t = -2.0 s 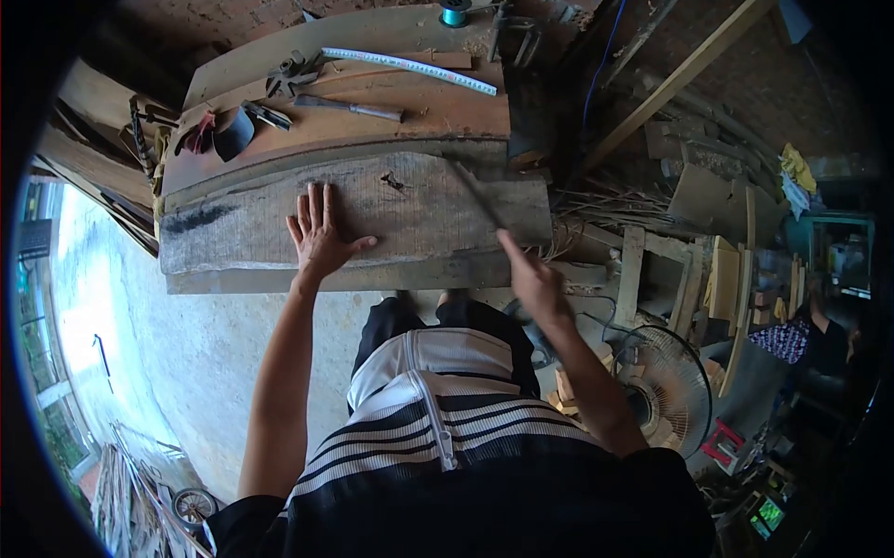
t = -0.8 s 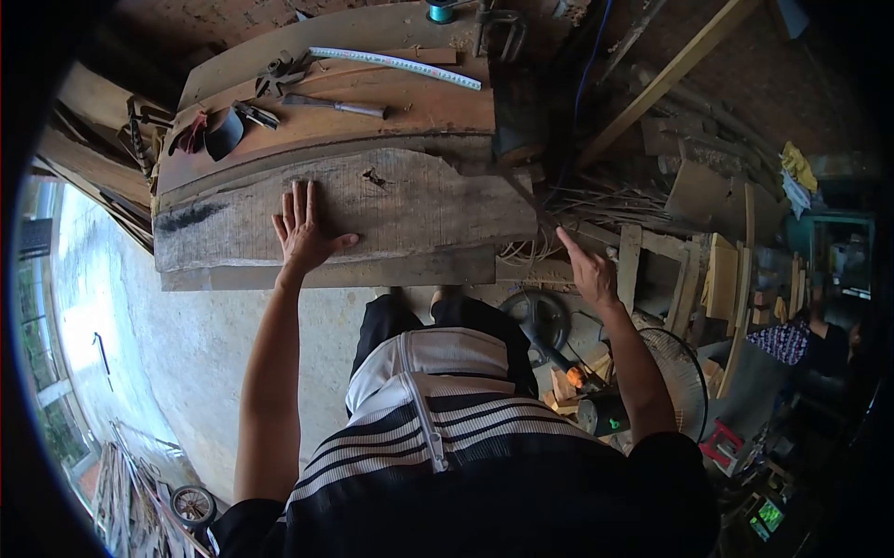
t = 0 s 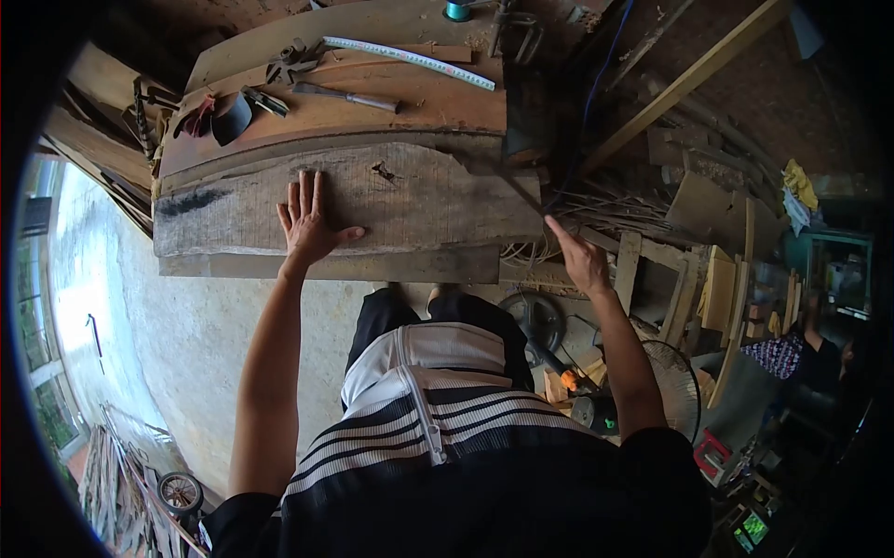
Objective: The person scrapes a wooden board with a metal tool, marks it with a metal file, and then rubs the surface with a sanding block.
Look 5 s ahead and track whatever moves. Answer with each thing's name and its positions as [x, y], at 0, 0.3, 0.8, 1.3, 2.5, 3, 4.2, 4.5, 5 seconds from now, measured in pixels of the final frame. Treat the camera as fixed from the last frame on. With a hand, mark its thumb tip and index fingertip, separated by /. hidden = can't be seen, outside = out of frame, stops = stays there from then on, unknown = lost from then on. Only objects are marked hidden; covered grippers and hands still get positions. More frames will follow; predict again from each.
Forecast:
long flat metal scraper blade: [522, 193] [560, 166] [541, 170] [552, 170] [554, 166] [373, 203] [381, 213] [246, 225] [246, 215]
right hand: [566, 242]/[554, 217] [572, 225]/[582, 201] [530, 222]/[539, 220] [549, 226]/[556, 230] [550, 200]/[567, 186] [396, 254]/[402, 221] [359, 265]/[375, 246] [252, 275]/[252, 253] [242, 270]/[245, 249]

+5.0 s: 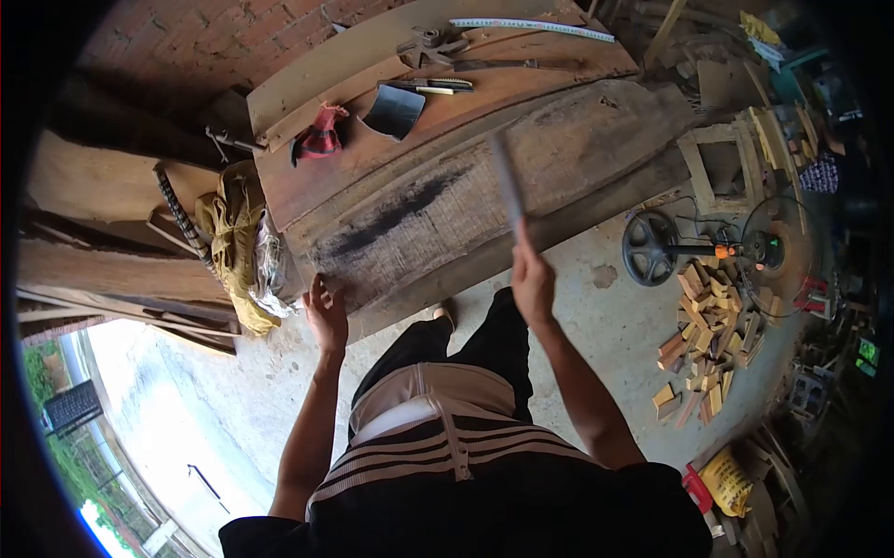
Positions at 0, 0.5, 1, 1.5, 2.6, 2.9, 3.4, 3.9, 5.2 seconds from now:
long flat metal scraper blade: [510, 184] [520, 181] [517, 177] [526, 174] [624, 143] [588, 171] [589, 156] [520, 209] [478, 203]
left hand: [338, 292]/[319, 272] [339, 291]/[318, 271] [340, 291]/[319, 271] [340, 292]/[319, 271] [625, 154]/[620, 115] [588, 189]/[587, 145] [586, 174]/[583, 126] [525, 234]/[517, 174] [484, 219]/[466, 159]
right hand: [524, 248]/[530, 218] [530, 244]/[542, 214] [528, 239]/[539, 209] [531, 237]/[542, 207] [630, 193]/[635, 174] [592, 230]/[601, 205] [588, 214]/[596, 189] [541, 272]/[545, 241] [486, 259]/[490, 230]

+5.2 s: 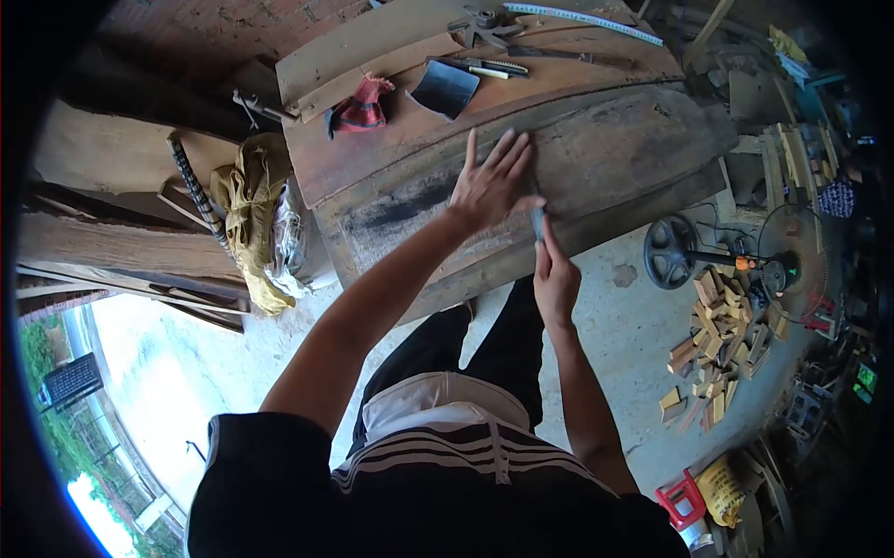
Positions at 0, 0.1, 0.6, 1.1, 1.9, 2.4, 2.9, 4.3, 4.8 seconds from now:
long flat metal scraper blade: [534, 193] [525, 193] [501, 185] [490, 189] [491, 213] [515, 201] [537, 206] [532, 213] [584, 190]
left hand: [540, 210]/[525, 146] [533, 208]/[519, 146] [513, 201]/[492, 139] [504, 209]/[477, 145] [505, 231]/[482, 167] [531, 229]/[511, 163] [550, 234]/[531, 165] [538, 242]/[531, 174] [592, 223]/[588, 161]
right hand: [535, 251]/[543, 222] [527, 252]/[534, 223] [508, 247]/[513, 216] [501, 250]/[505, 219] [504, 270]/[510, 241] [520, 268]/[528, 239] [538, 270]/[546, 245] [538, 277]/[546, 252] [579, 260]/[589, 236]

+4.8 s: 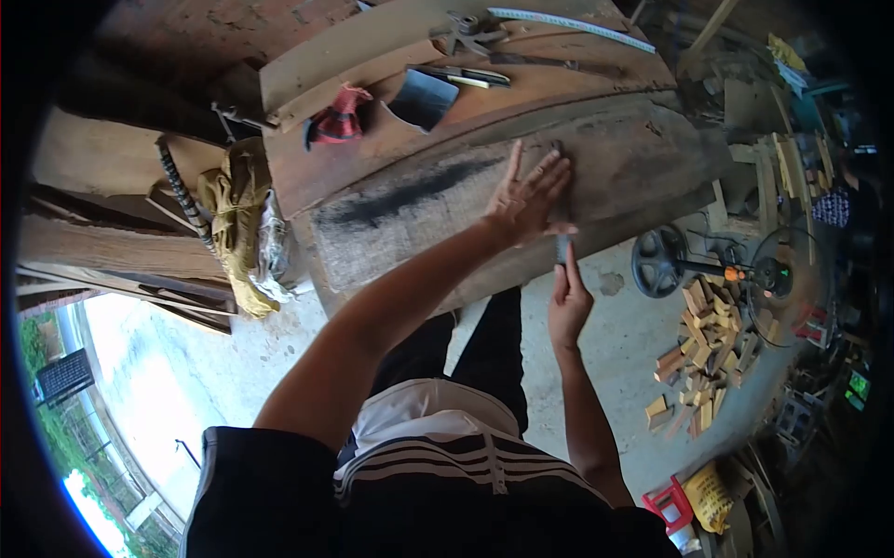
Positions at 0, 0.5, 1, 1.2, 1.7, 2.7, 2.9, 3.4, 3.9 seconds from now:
long flat metal scraper blade: [562, 205] [569, 199] [522, 220] [562, 177] [516, 213] [434, 261] [467, 219] [434, 235] [409, 253]
left hand: [567, 240]/[566, 175] [572, 227]/[566, 161] [538, 254]/[519, 185] [571, 199]/[559, 137] [520, 244]/[505, 178] [444, 288]/[421, 224] [475, 247]/[455, 181] [446, 258]/[421, 196] [424, 278]/[394, 216]
right hand: [554, 277]/[565, 252] [567, 263]/[578, 237] [551, 285]/[553, 256] [564, 235]/[573, 209] [529, 281]/[532, 253] [473, 315]/[469, 288] [488, 282]/[489, 254] [465, 293]/[464, 265] [448, 303]/[443, 275]

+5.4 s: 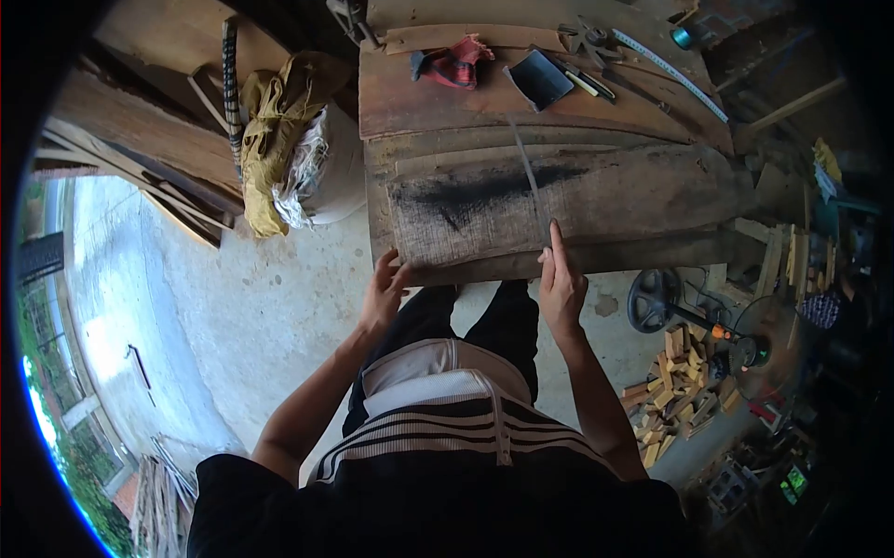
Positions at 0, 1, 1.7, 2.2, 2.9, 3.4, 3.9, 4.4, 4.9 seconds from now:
long flat metal scraper blade: [532, 181] [431, 206] [437, 209] [492, 200] [462, 192] [440, 205] [451, 218] [466, 229] [433, 248]
left hand: [407, 264]/[396, 249] [411, 238]/[385, 205] [412, 237]/[388, 203] [411, 237]/[392, 203] [415, 238]/[393, 206] [414, 236]/[394, 204] [413, 237]/[393, 203] [415, 238]/[391, 204] [406, 241]/[393, 206]
right hand: [544, 253]/[556, 221] [490, 258]/[475, 230] [498, 261]/[474, 236] [533, 267]/[517, 238] [513, 257]/[499, 228] [506, 262]/[493, 233] [523, 279]/[505, 248] [533, 295]/[520, 266] [513, 301]/[487, 279]

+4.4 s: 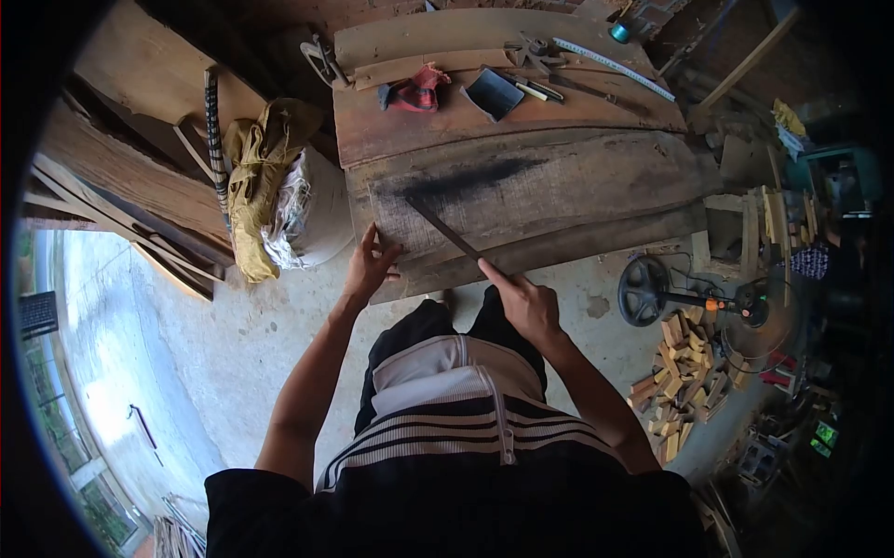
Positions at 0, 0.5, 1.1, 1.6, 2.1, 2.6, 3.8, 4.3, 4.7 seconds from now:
long flat metal scraper blade: [446, 230] [418, 253] [487, 213] [508, 212] [547, 207] [557, 192] [466, 212] [403, 203] [417, 211]
left hand: [400, 248]/[375, 222] [393, 252]/[377, 224] [397, 236]/[381, 218] [410, 243]/[376, 203] stops
right hand: [517, 283]/[499, 255] [499, 292]/[471, 273] [537, 269]/[519, 241] [548, 268]/[532, 239] [580, 270]/[567, 241] [585, 253]/[576, 225] [536, 266]/[518, 238] [478, 255]/[453, 228] [493, 260]/[470, 232]

